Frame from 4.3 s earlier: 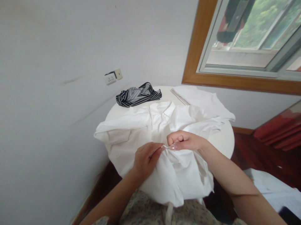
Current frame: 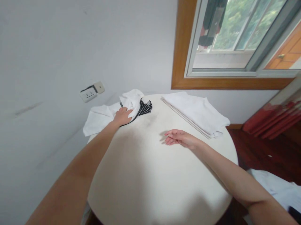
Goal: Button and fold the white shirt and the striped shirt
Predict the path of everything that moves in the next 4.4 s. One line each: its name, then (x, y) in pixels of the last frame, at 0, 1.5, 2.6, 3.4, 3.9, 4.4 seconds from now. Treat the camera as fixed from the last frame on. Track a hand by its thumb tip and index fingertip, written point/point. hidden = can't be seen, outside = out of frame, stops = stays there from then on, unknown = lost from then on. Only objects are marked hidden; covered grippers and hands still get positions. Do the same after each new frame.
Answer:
white shirt: (113, 112) (109, 118) stops
white shirt: (198, 112) (192, 118) (190, 131) (161, 198) (159, 187) (157, 179)
left hand: (132, 118)/(133, 111) (144, 125)/(146, 123) (132, 122)/(133, 118) (154, 152)/(152, 153) (114, 134)/(109, 137) (142, 128)/(142, 130)
right hand: (170, 136)/(165, 136) (196, 137)/(192, 137) (201, 101)/(188, 96) (165, 169)/(160, 158) (211, 145)/(213, 146) unknown

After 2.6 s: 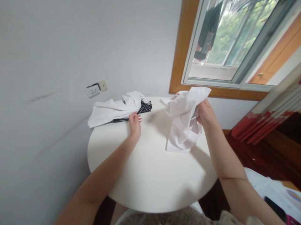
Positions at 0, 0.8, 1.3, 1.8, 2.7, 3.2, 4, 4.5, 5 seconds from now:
white shirt: (186, 120) (160, 179) (159, 168) (156, 167) (157, 163) stops
left hand: (136, 116)/(137, 113) (155, 141)/(153, 142) (121, 125)/(116, 126) (144, 122)/(145, 124) (150, 125)/(152, 124) (150, 124)/(152, 124) (153, 125)/(151, 125) (151, 122)/(150, 124) (144, 121)/(146, 116)
right hand: (195, 96)/(185, 94) (165, 153)/(160, 145) (202, 133)/(203, 135) unknown

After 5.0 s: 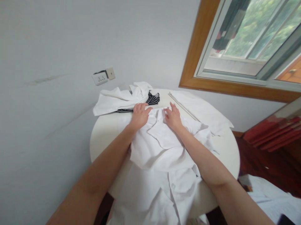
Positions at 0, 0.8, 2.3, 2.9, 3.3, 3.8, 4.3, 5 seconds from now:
left hand: (150, 114)/(153, 109) (156, 122)/(156, 120) (156, 115)/(156, 114) (165, 125)/(164, 125) (163, 123)/(166, 118) (164, 126)/(166, 123) (161, 130)/(168, 126) (172, 126)/(175, 124)
right hand: (167, 114)/(164, 110) (161, 120)/(158, 120) (173, 112)/(171, 111) (172, 111)/(171, 108) (177, 135)/(176, 134) (208, 110)/(209, 111) (178, 120)/(177, 124) (180, 118)/(179, 123)

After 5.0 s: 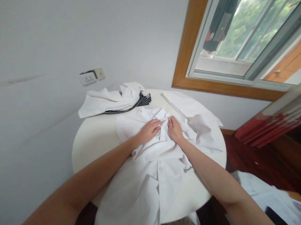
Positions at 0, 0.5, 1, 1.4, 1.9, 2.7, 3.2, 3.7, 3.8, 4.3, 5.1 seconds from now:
white shirt: (151, 157) (150, 159) (146, 149) (147, 154) (145, 150) (145, 151) (144, 154) (145, 153) (145, 153) (150, 146) (150, 142)
left hand: (160, 127)/(164, 125) (161, 125)/(161, 125) (141, 117)/(141, 114) (155, 144)/(152, 140) (94, 123)/(94, 122) (154, 132)/(157, 130) (155, 134)/(158, 132) (155, 132)/(155, 132) (155, 131)/(155, 131) (156, 132)/(155, 130) (148, 128)/(150, 126)
right hand: (169, 119)/(168, 124) (167, 121)/(166, 125) (178, 114)/(177, 115) (161, 133)/(158, 128) (162, 131)/(159, 126) (160, 127)/(158, 127) (161, 125)/(160, 124) (159, 135)/(154, 130) (158, 135)/(153, 130) (169, 122)/(167, 123) (171, 120)/(170, 124)

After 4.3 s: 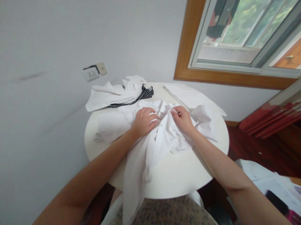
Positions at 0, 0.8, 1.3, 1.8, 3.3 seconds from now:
left hand: (159, 121)/(159, 120) (151, 117)/(154, 116) (152, 124)/(157, 120) (153, 124)/(157, 121) (132, 107)/(131, 110)
right hand: (172, 111)/(170, 113) (174, 109)/(173, 114) (173, 112)/(174, 117) (166, 120)/(162, 112) (176, 116)/(181, 126)

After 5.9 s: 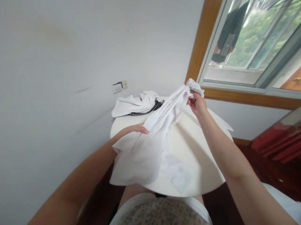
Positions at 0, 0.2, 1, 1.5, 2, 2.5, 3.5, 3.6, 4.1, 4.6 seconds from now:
white shirt: (153, 134) (142, 121) (139, 100) stops
folded white garment: (217, 121) (217, 121) (217, 121) (217, 121) (201, 112) (202, 112) (195, 104) (190, 121) (189, 138) (179, 145)
right hand: (191, 92)/(191, 90) (181, 96)/(181, 94) unknown

